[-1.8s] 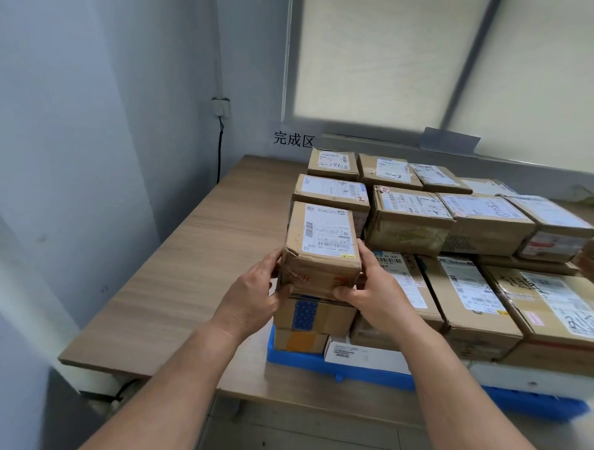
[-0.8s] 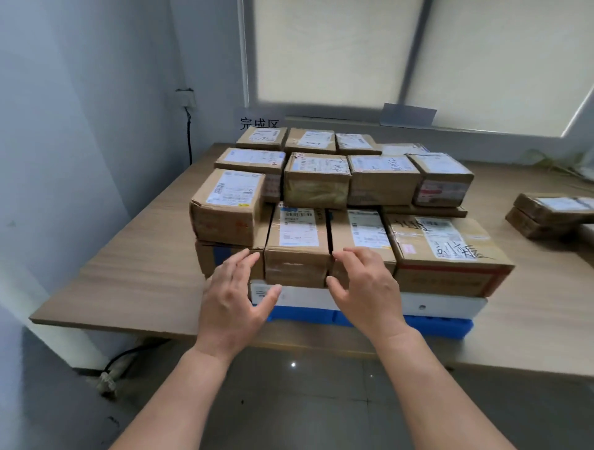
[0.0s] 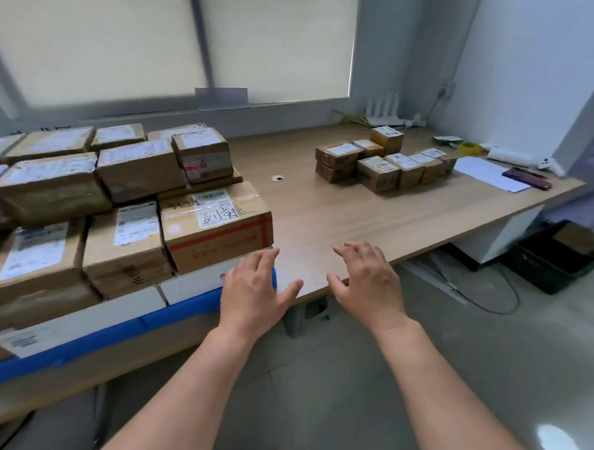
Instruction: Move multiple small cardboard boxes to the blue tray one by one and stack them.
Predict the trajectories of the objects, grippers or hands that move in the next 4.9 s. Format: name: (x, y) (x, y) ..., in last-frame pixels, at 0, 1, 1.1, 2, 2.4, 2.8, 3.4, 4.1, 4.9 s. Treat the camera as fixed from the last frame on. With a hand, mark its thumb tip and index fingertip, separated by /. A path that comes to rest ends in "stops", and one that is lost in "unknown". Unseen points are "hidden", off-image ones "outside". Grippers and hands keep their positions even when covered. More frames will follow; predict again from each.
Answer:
small cardboard box marked 1512: (378, 174) (378, 174) (378, 174) (378, 174) (379, 171) (372, 177) (373, 180) (382, 180) (359, 185)
left hand: (301, 275)/(276, 240) (369, 191)/(352, 178) (370, 188)/(355, 176) (381, 162)/(364, 158) (385, 165)/(368, 163) (376, 170)/(364, 169) (382, 184)/(367, 171) (397, 187)/(372, 177) (366, 218)/(337, 203)
right hand: (331, 284)/(338, 256) (403, 188)/(406, 174) (403, 185)/(406, 172) (400, 165)/(398, 156) (397, 164)/(396, 160) (389, 168)/(388, 168) (395, 180)/(385, 171) (411, 186)/(399, 168) (400, 187)/(370, 170)

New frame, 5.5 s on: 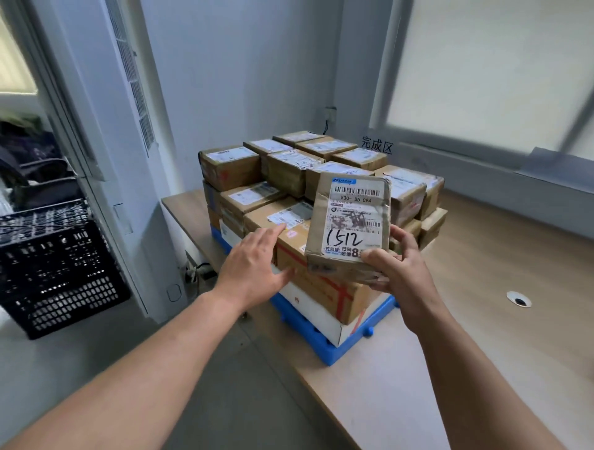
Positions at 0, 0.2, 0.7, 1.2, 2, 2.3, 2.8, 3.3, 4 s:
small cardboard box marked 1512: (349, 227) (326, 202) (271, 186) (240, 173) stops
left hand: (302, 265)/(284, 218) (285, 236)/(270, 194) (238, 209)/(230, 176) (212, 182)/(213, 151) (217, 174)/(224, 155) (216, 170)/(225, 154) (217, 174)/(222, 153) (230, 211)/(239, 193) (359, 332)/(363, 285)
right hand: (365, 254)/(379, 221) (332, 222)/(350, 199) (272, 197)/(291, 185) (234, 174)/(258, 174) (230, 191)/(259, 172) (233, 188)/(262, 170) (235, 195)/(266, 173) (263, 224)/(282, 204) (392, 362)/(420, 337)

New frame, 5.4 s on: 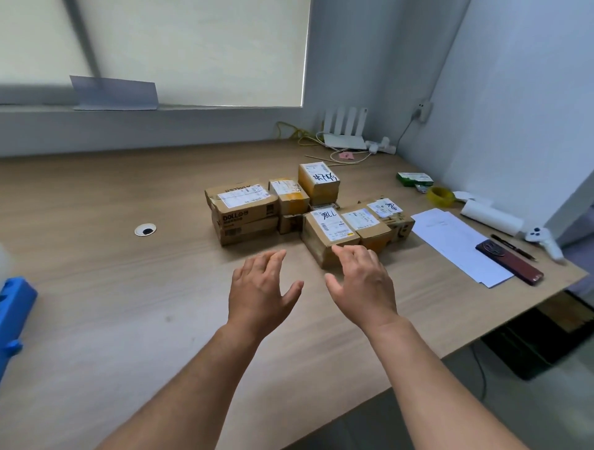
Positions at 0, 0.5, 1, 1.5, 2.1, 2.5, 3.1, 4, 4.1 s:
small cardboard box marked 7786: (330, 235) (330, 235) (330, 232) (320, 242) (322, 246) (294, 255) (202, 303) outside hidden
left hand: (301, 276)/(282, 244) (318, 251)/(298, 228) (328, 237)/(306, 228) (320, 246)/(302, 236) (324, 264)/(303, 242) (303, 272)/(275, 253) (166, 370)/(94, 360) unknown
right hand: (329, 270)/(335, 240) (341, 246)/(345, 226) (349, 231)/(352, 226) (336, 244)/(337, 229) (345, 261)/(338, 233) (322, 269)/(310, 237) (254, 312)/(222, 273) outside unknown

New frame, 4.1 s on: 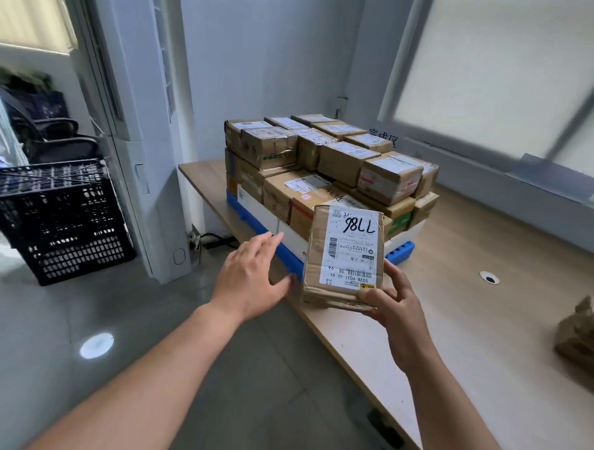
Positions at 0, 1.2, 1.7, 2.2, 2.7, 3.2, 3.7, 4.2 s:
small cardboard box marked 7786: (344, 258) (306, 165) (293, 159) stops
left hand: (294, 272)/(281, 226) (271, 169)/(269, 138) (260, 155)/(266, 126) (259, 153)/(271, 140) (260, 147)/(271, 140) (264, 152)/(271, 136) (301, 206)/(307, 186) (379, 295)/(388, 263)
right hand: (359, 292)/(376, 256) (305, 173)/(324, 164) (286, 159)/(306, 158) (275, 148)/(307, 157) (275, 172)/(303, 152) (282, 178)/(312, 158) (326, 216)/(344, 200) (403, 330)/(430, 312)

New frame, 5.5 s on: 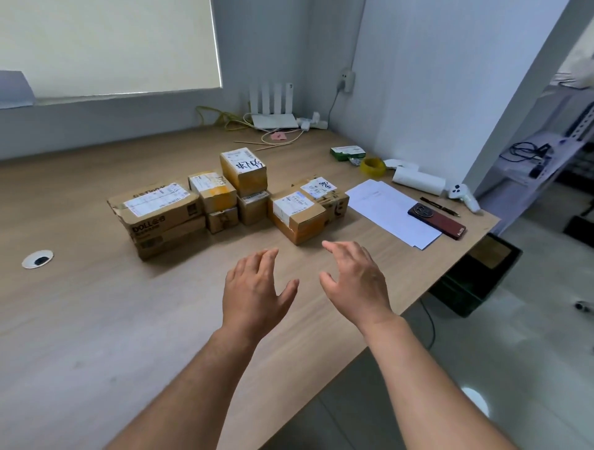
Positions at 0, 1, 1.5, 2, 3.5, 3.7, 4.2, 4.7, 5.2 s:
small cardboard box with orange tape and white label: (298, 216) (297, 214) (294, 231) (293, 234) outside outside hidden hidden hidden
left hand: (296, 273)/(274, 242) (307, 213)/(285, 206) (299, 224)/(284, 222) (305, 240)/(286, 223) unknown
right hand: (323, 267)/(324, 237) (319, 211)/(319, 201) (315, 220)/(313, 214) (329, 235)/(313, 213) outside unknown

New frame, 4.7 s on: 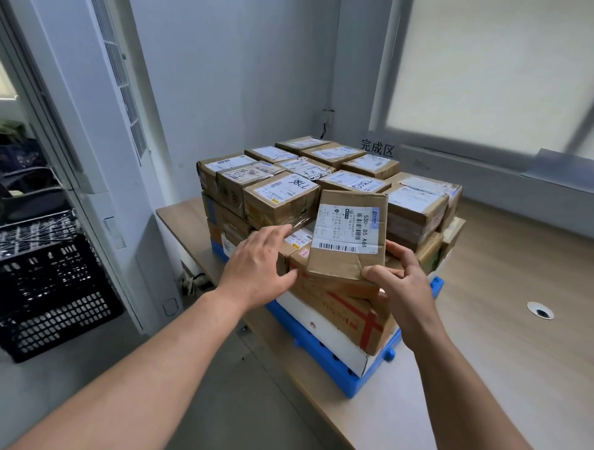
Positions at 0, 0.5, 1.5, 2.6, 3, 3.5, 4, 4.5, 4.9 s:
small cardboard box with orange tape and white label: (348, 241) (344, 229) (341, 235) (322, 222) (322, 222) hidden hidden hidden hidden
left hand: (300, 266)/(291, 218) (287, 234)/(288, 185) (282, 215)/(294, 196) (443, 388)/(437, 337) outside unknown
right hand: (363, 267)/(382, 240) (327, 231)/(351, 221) (303, 248)/(336, 215) (503, 423)/(530, 392) outside unknown

